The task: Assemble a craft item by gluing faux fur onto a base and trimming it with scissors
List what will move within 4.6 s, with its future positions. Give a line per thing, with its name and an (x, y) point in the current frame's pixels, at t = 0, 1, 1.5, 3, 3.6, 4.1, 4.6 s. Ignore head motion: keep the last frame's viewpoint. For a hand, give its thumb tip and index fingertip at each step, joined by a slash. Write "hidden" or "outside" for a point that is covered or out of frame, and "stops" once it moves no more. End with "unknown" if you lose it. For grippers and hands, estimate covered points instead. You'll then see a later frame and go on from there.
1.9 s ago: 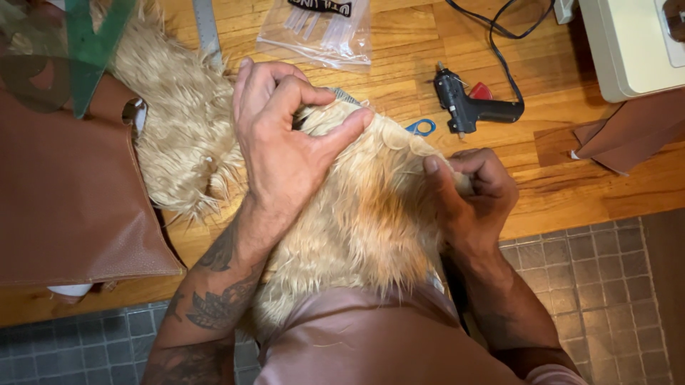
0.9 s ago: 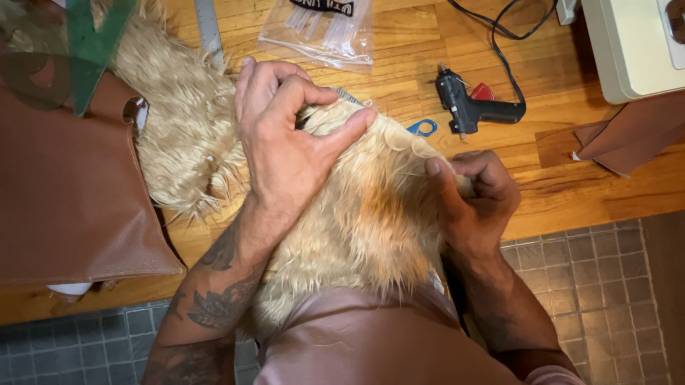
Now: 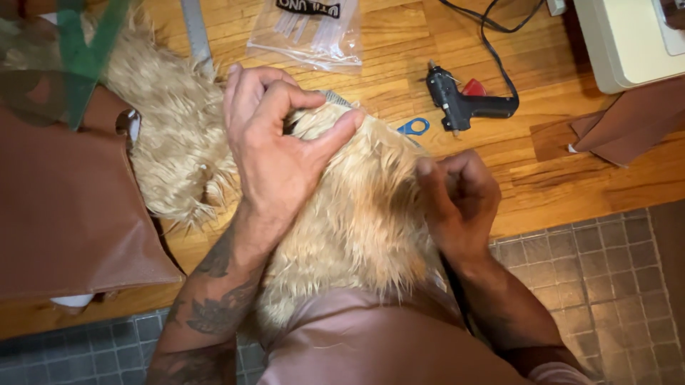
tan faux fur piece with an orange patch: (353, 212) (351, 212) (350, 218) (359, 230) (361, 233) (379, 214) (362, 200)
newspaper-covered base: (337, 101) (348, 105) (412, 147) (268, 127) (276, 121) stops
left hand: (357, 114)/(313, 106) (358, 120)/(307, 110) (380, 127)/(370, 103) (408, 143)/(391, 132) (415, 153)/(400, 137) (400, 148)/(349, 101) (351, 205)/(250, 170)
right hand: (427, 162)/(438, 188) (412, 166)/(426, 186) (391, 178)/(419, 207) (414, 168)/(434, 196) (413, 163)/(436, 174) (416, 154)/(419, 154) (411, 153)/(419, 153)

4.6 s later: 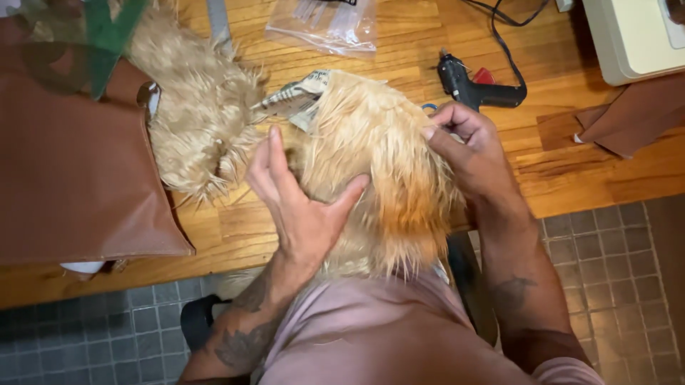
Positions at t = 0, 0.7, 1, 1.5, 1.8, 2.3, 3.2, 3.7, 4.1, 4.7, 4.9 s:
tan faux fur piece with an orange patch: (375, 176) (345, 192) (303, 217) (449, 69) (388, 61) (357, 36) (366, 44) (369, 34) (367, 36) stops
newspaper-covered base: (296, 98) (304, 60) (295, 63) (381, 149) (357, 137) (316, 102) (314, 105) (313, 96) (283, 99) stops
black hot glue gun: (469, 88) (469, 88) (469, 88) (469, 88) (469, 88) (469, 88) (474, 110) (521, 135) (336, 85) (325, 64) (324, 62)
left hand: (366, 176)/(273, 132) (270, 297)/(258, 304) (247, 298)/(234, 222) (350, 49)/(337, 39) (352, 1)/outside (255, 58)/(225, 29) (265, 59)/(253, 24) (261, 58)/(244, 30) (255, 55)/(244, 34) stops
right hand: (424, 131)/(432, 131) (429, 117)/(439, 121) (423, 116)/(434, 119) (458, 102)/(465, 105) (448, 98)/(452, 100) (450, 78)/(449, 80) (487, 134)/(488, 89) (506, 154)/(491, 114) (325, 100)/(328, 108) (313, 74)/(339, 108) (313, 74)/(344, 108)

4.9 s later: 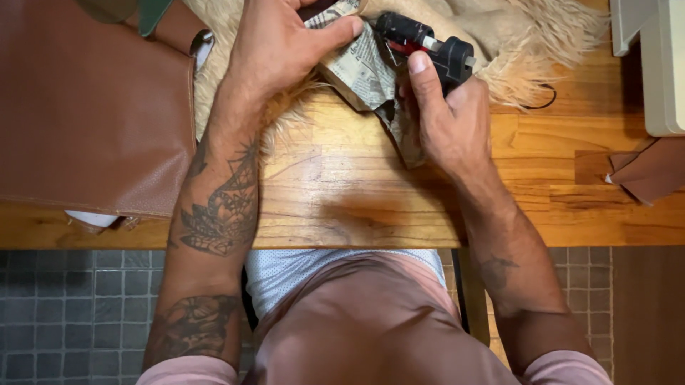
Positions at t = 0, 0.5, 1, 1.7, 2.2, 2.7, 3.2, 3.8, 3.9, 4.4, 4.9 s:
tan faux fur piece with an orange patch: (482, 34) (485, 35) (483, 34) (482, 38) (484, 40) (482, 40) (485, 40) (484, 36) (484, 36) (485, 30) (464, 13)
newspaper-covered base: (366, 75) (368, 77) (368, 74) (373, 72) (384, 74) (387, 75) (388, 74) (387, 73) (387, 72) (375, 73) (368, 76)
black hot glue gun: (430, 48) (437, 60) (440, 72) (448, 100) (456, 115) (460, 124) (461, 127) (458, 125) (459, 124) (463, 80) (414, 84)
right hand: (419, 58)/(429, 101) (421, 68)/(424, 93) (423, 82)/(434, 123) (429, 107)/(430, 126) (431, 121)/(440, 146) (432, 130)/(445, 157) (430, 135)/(445, 159) (435, 134)/(447, 154) (437, 131)/(449, 154) (430, 89)/(439, 112) (426, 84)/(434, 96)

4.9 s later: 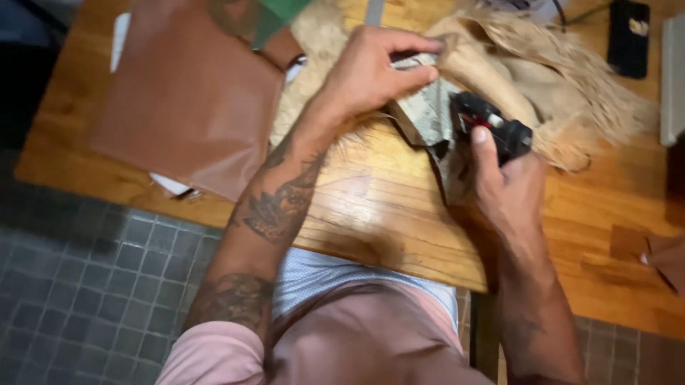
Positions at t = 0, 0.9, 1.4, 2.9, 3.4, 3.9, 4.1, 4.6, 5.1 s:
tan faux fur piece with an orange patch: (530, 80) (528, 75) (532, 76) (540, 84) (541, 80) (544, 72) (544, 69) (540, 75) (542, 80)
newspaper-covered base: (433, 115) (434, 115) (441, 115) (457, 123) stops
black hot glue gun: (492, 123) (494, 129) (505, 131) (544, 174) (558, 156) (580, 140) (602, 153) (595, 154) (641, 197)
right hand: (484, 132)/(487, 144) (485, 140)/(489, 156) (493, 141)/(510, 181) (530, 181)/(543, 223) (543, 163)/(552, 209) (570, 140)/(543, 164) (589, 157)/(554, 167) (584, 160)/(573, 165) (637, 198)/(616, 198)

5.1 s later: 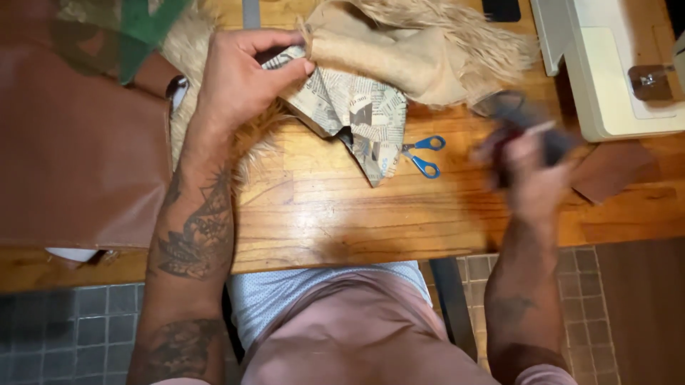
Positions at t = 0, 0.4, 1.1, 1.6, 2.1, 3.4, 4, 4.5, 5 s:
black hot glue gun: (527, 134) (462, 93) (505, 92) (444, 115) (443, 115) (441, 155) (418, 149) (407, 146) (415, 150)
right hand: (522, 136)/(510, 139) (463, 100)/(442, 96) (495, 101)/(477, 92) (436, 121)/(442, 144) (436, 122)/(450, 155) (433, 161)/(445, 173) (409, 158)/(420, 166) (398, 156)/(416, 165) (405, 159)/(419, 166)

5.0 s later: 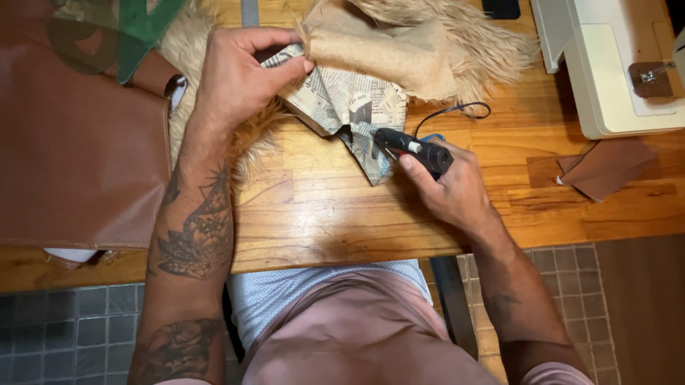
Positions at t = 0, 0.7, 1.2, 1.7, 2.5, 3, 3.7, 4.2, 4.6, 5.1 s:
black hot glue gun: (414, 150) (435, 154) (449, 152) (402, 140) (411, 131) (448, 138) (443, 145) (445, 149) (405, 131) (385, 108)
right hand: (405, 159)/(418, 165) (425, 163)/(440, 168) (438, 160)/(446, 165) (394, 149)/(409, 160) (402, 140)/(444, 171) (438, 146)/(456, 165) (436, 155)/(453, 172) (435, 157)/(453, 171) (396, 145)/(421, 167) (375, 121)/(413, 143)

